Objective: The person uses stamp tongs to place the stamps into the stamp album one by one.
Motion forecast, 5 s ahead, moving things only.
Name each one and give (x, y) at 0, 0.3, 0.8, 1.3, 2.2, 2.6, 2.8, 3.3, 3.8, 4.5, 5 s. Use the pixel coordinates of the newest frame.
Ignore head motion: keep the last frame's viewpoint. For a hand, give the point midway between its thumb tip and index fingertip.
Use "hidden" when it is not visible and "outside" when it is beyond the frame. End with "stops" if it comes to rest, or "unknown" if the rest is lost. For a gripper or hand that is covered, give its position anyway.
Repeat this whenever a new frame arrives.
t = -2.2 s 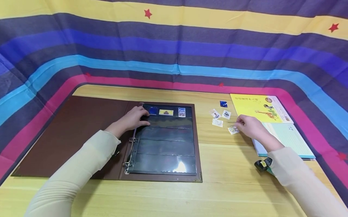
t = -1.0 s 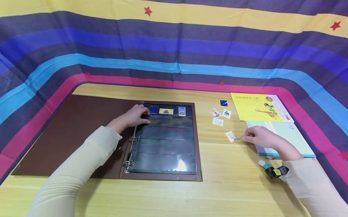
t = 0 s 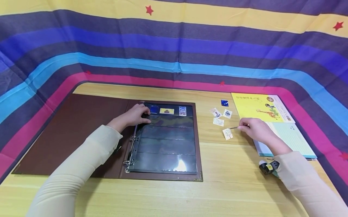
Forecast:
metal stamp tongs: (235, 127) (218, 117) (172, 106) (163, 112) (164, 112) (162, 112) (162, 113) (160, 114) (170, 105) (226, 118) (228, 120)
white stamp with yellowish tree drawing: (228, 134) (208, 121) (162, 110) (155, 114) (155, 118) (155, 118) stops
right hand: (239, 129) (222, 117) (174, 106) (164, 112) (164, 112) (163, 111) (162, 112) (161, 113) (172, 105) (229, 118) (233, 121)

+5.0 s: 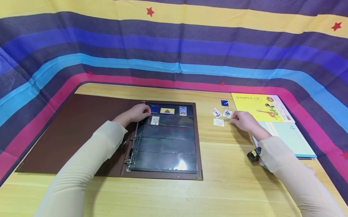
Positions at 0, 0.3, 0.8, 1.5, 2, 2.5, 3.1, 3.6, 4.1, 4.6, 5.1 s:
metal stamp tongs: (228, 120) (228, 117) (199, 105) (178, 113) (179, 111) (177, 112) (179, 113) (179, 113) (179, 113) (182, 110) (220, 105)
wide pale white stamp: (219, 122) (218, 121) (189, 108) (168, 117) (170, 118) (171, 119) stops
right hand: (233, 121) (232, 118) (203, 106) (180, 113) (181, 111) (178, 112) (180, 111) (181, 111) (180, 112) (183, 109) (223, 105)

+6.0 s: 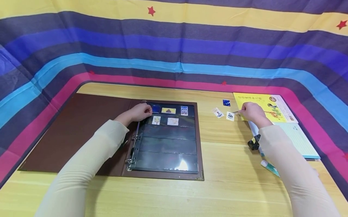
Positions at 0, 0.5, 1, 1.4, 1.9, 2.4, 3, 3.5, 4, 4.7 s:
metal stamp tongs: (238, 112) (239, 112) (239, 113) (232, 103) (198, 101) (194, 113) (195, 113) (195, 113) (213, 108) (230, 114)
white stamp with dark round picture: (231, 116) (230, 116) (231, 118) (222, 107) (188, 106) (186, 119) (188, 121) stops
left hand: (149, 114) (149, 114) (149, 114) (149, 114) (149, 114) (149, 114) (149, 114) (149, 114) (149, 114) (147, 128)
right hand: (243, 113) (244, 113) (245, 115) (238, 103) (202, 101) (197, 112) (197, 112) (199, 112) (216, 108) (233, 115)

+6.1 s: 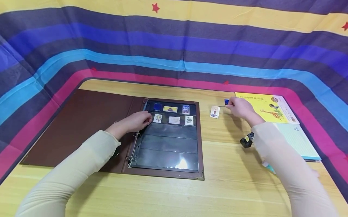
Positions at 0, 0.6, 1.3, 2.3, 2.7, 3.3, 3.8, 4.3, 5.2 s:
metal stamp tongs: (224, 106) (189, 104) (168, 120) (169, 117) (205, 101) (235, 103) (223, 103) (229, 108) (229, 109)
tall white stamp with blue and orange figure: (215, 112) (180, 111) (159, 126) (157, 129) stops
dark blue stamp with white dots: (227, 102) (227, 102) (227, 102) (227, 102) (227, 102) (227, 102) (220, 104) (220, 107) (221, 112)
right hand: (229, 107) (193, 105) (170, 120) (172, 117) (207, 102) (238, 105) (226, 103) (234, 108) (234, 109)

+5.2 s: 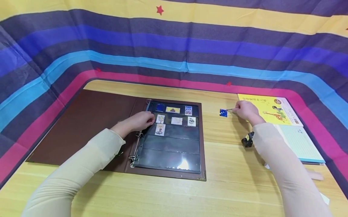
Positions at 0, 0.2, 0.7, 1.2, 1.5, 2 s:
metal stamp tongs: (231, 110) (230, 107) (197, 110) (185, 118) (184, 124) (186, 124)
dark blue stamp with white dots: (223, 113) (221, 110) (188, 115) (177, 123) (177, 130) (177, 131)
right hand: (237, 110) (235, 107) (201, 111) (188, 119) (187, 125) (189, 125)

